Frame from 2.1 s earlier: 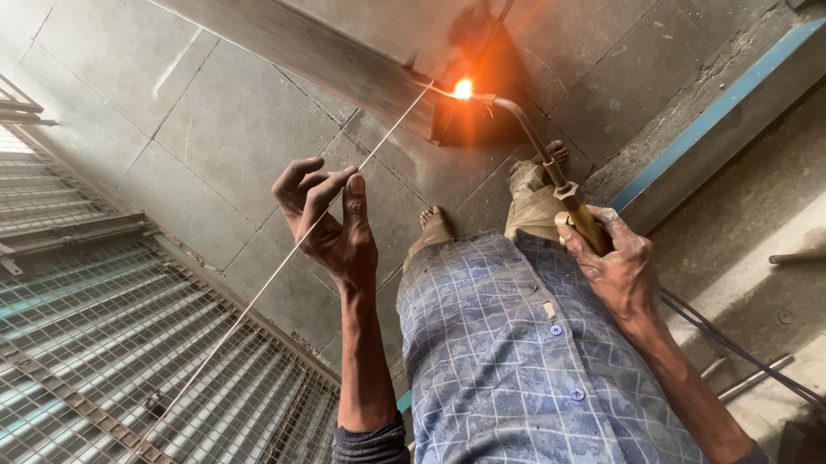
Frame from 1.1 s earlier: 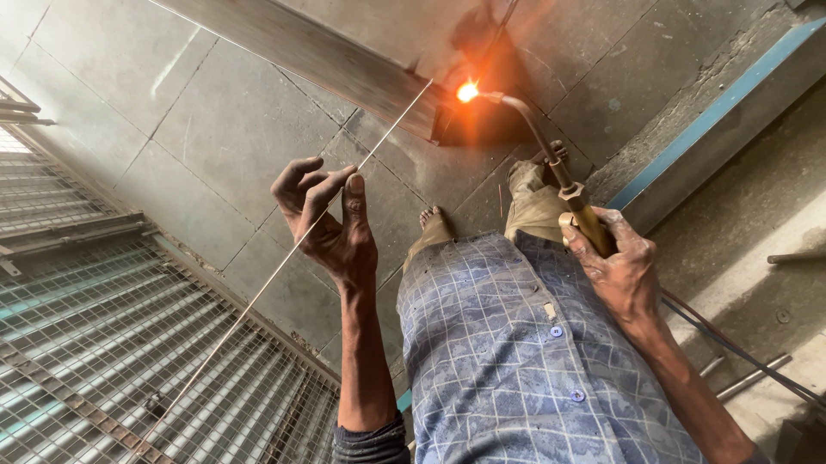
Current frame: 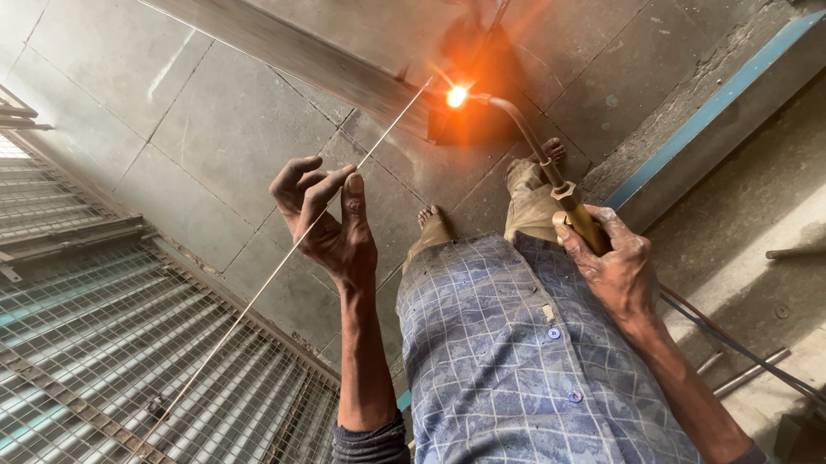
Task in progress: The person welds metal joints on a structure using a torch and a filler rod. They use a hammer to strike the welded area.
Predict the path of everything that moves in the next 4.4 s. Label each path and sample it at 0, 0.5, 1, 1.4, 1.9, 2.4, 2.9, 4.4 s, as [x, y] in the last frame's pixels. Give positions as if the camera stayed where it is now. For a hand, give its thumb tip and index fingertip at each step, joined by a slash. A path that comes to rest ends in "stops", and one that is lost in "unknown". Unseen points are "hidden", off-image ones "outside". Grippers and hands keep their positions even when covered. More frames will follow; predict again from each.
brass gas welding torch: [565, 196] [567, 194] [566, 200] [568, 193] [568, 194] [580, 189] [630, 148] [613, 135]
thin metal filler rod: [284, 260] [280, 264] [279, 260] [278, 258] [277, 252] [281, 251] [385, 275] [418, 282]
blue and red twin gas hose: [740, 349] [738, 353] [741, 355] [738, 354] [738, 348] [748, 349] [799, 354] hidden
left hand: [359, 179]/[352, 174] [356, 180]/[349, 175] [355, 176]/[347, 171] [354, 177]/[346, 172] [352, 172]/[344, 167] [358, 173]/[351, 170] [426, 190]/[409, 181] [449, 196]/[435, 189]
right hand: [563, 234]/[580, 217] [563, 231]/[578, 216] [565, 238]/[580, 220] [564, 232]/[580, 214] [565, 232]/[580, 216] [574, 224]/[592, 211] [632, 183]/[632, 169] [625, 168]/[621, 154]

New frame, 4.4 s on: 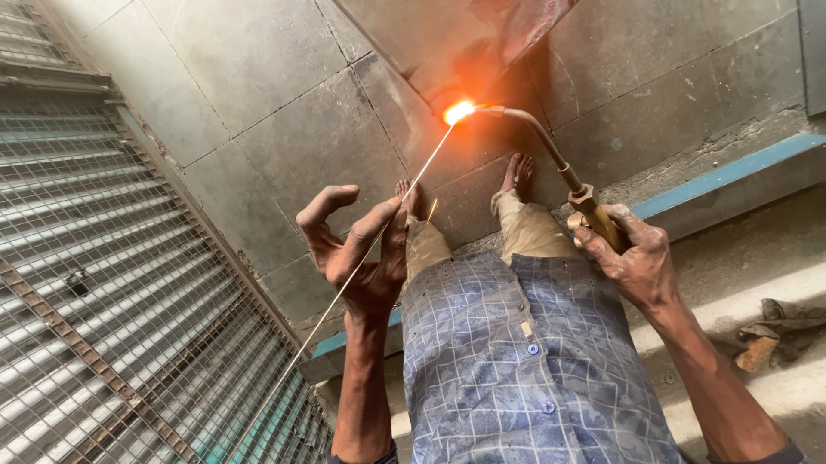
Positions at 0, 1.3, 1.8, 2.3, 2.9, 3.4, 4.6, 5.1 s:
brass gas welding torch: [583, 200] [581, 200] [584, 198] [582, 202] [587, 208] [358, 248] [396, 285] [393, 296]
thin metal filler rod: [346, 284] [330, 266] [311, 238] [302, 232] [276, 188] [319, 312] [427, 310] [422, 315]
ball-peen hammer with wooden handle: hidden hidden hidden hidden hidden hidden [588, 114] [585, 85]
left hand: [406, 212]/[393, 203] [396, 206]/[385, 197] [355, 202]/[347, 198] [335, 201]/[328, 196] [265, 223]/[273, 197] [397, 219]/[412, 223] [434, 261]/[442, 271] [426, 272]/[434, 282]
right hand: [580, 235]/[584, 219] [578, 236]/[583, 219] [578, 235]/[586, 222] [581, 240]/[587, 218] [578, 245]/[585, 217] [373, 272]/[362, 257] [648, 156]/[624, 103] [646, 146]/[624, 98]

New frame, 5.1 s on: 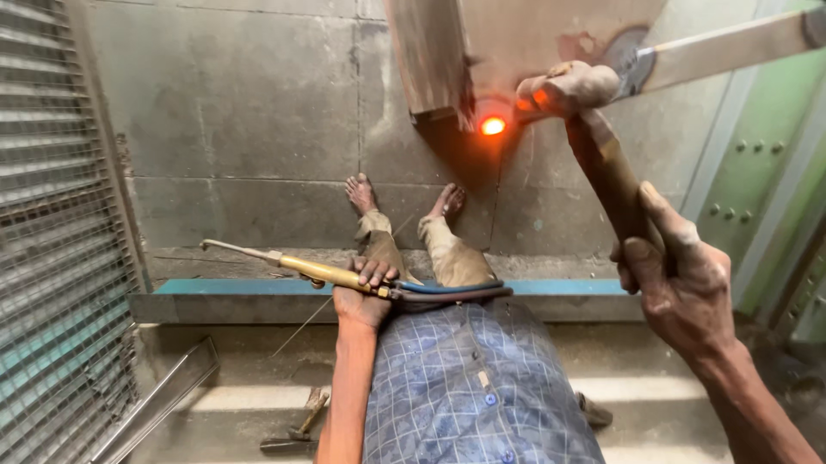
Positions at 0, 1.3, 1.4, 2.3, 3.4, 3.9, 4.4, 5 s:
brass gas welding torch: [307, 268] [288, 234] [288, 236] [280, 235] [239, 237] [234, 186] [227, 142] [213, 128]
thin metal filler rod: [329, 300] [298, 287] [293, 291] [288, 287] [264, 280] [256, 237] [249, 196] [227, 178]
ball-peen hammer with wooden handle: [607, 168] [656, 183] [687, 157] [597, 190] [564, 274] [656, 200] [564, 204] [515, 214]
blue and red twin gas hose: [462, 293] [452, 284] [451, 285] [440, 281] [416, 285] [447, 279] [436, 288] [417, 280]
left hand: [352, 259]/[357, 273] [340, 232]/[343, 245] [342, 232]/[343, 244] [330, 236]/[333, 246] [298, 234]/[297, 249] [286, 206]/[287, 219] [277, 172]/[275, 180] [262, 164]/[259, 171]
right hand: [623, 243]/[636, 196] [674, 240]/[710, 186] [687, 235]/[721, 180] [601, 262]/[623, 213] [549, 289]/[564, 276] [638, 239]/[686, 192] [548, 239]/[585, 195] [501, 239]/[539, 203]

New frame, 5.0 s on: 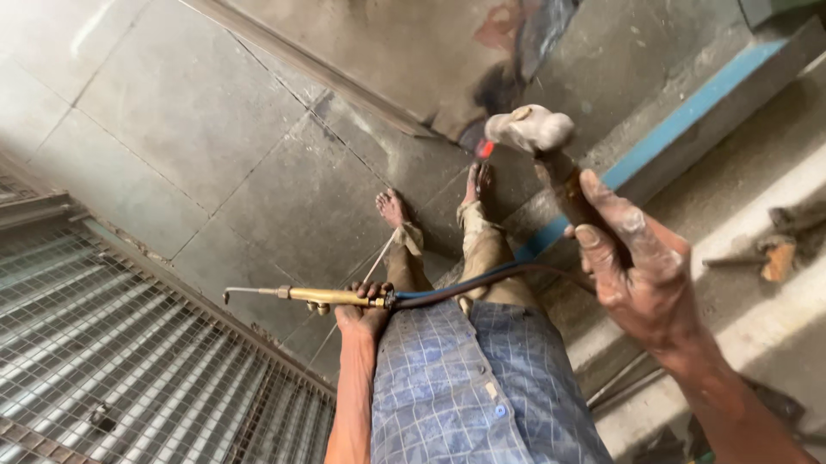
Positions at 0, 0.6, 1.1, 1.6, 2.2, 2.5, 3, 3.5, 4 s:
brass gas welding torch: [305, 294] [296, 299] [297, 299] [298, 298] [317, 302] [336, 302] [362, 305] [411, 268] [515, 251]
thin metal filler rod: [341, 317] [328, 325] [327, 325] [331, 322] [354, 318] [377, 321] [414, 302] [451, 266] [553, 272]
ball-peen hammer with wooden handle: [574, 200] [603, 214] [503, 235] [523, 234] [565, 239] [597, 156] [646, 58] [784, 69] outside
blue and red twin gas hose: [532, 267] [505, 272] [563, 275] [501, 274] [520, 269] [541, 271] [530, 255] [582, 203] [626, 201]
left hand: [351, 286]/[354, 293] [344, 292]/[343, 298] [342, 291]/[343, 297] [346, 289]/[348, 295] [362, 291]/[362, 295] [384, 289]/[386, 291] [407, 282]/[412, 282] [451, 240]/[446, 225] [538, 228]/[548, 217]
right hand: [580, 227]/[587, 177] [577, 228]/[564, 209] [480, 237]/[471, 259] [509, 252]/[521, 220] [574, 273]/[577, 224] [612, 184]/[616, 128] [692, 101]/[687, 32] [791, 124]/[806, 51] [617, 182]/[575, 169]

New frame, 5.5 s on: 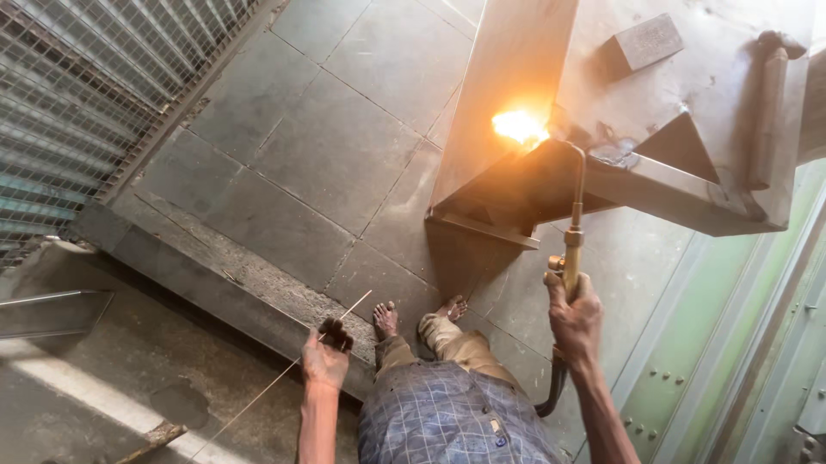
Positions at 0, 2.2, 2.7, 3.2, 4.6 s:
brass gas welding torch: [573, 241] hidden hidden hidden [791, 290]
thin metal filler rod: [284, 372] outside outside hidden outside
blue and red twin gas hose: [555, 391] outside outside outside hidden
left hand: [312, 324]/[328, 317] outside outside outside outside

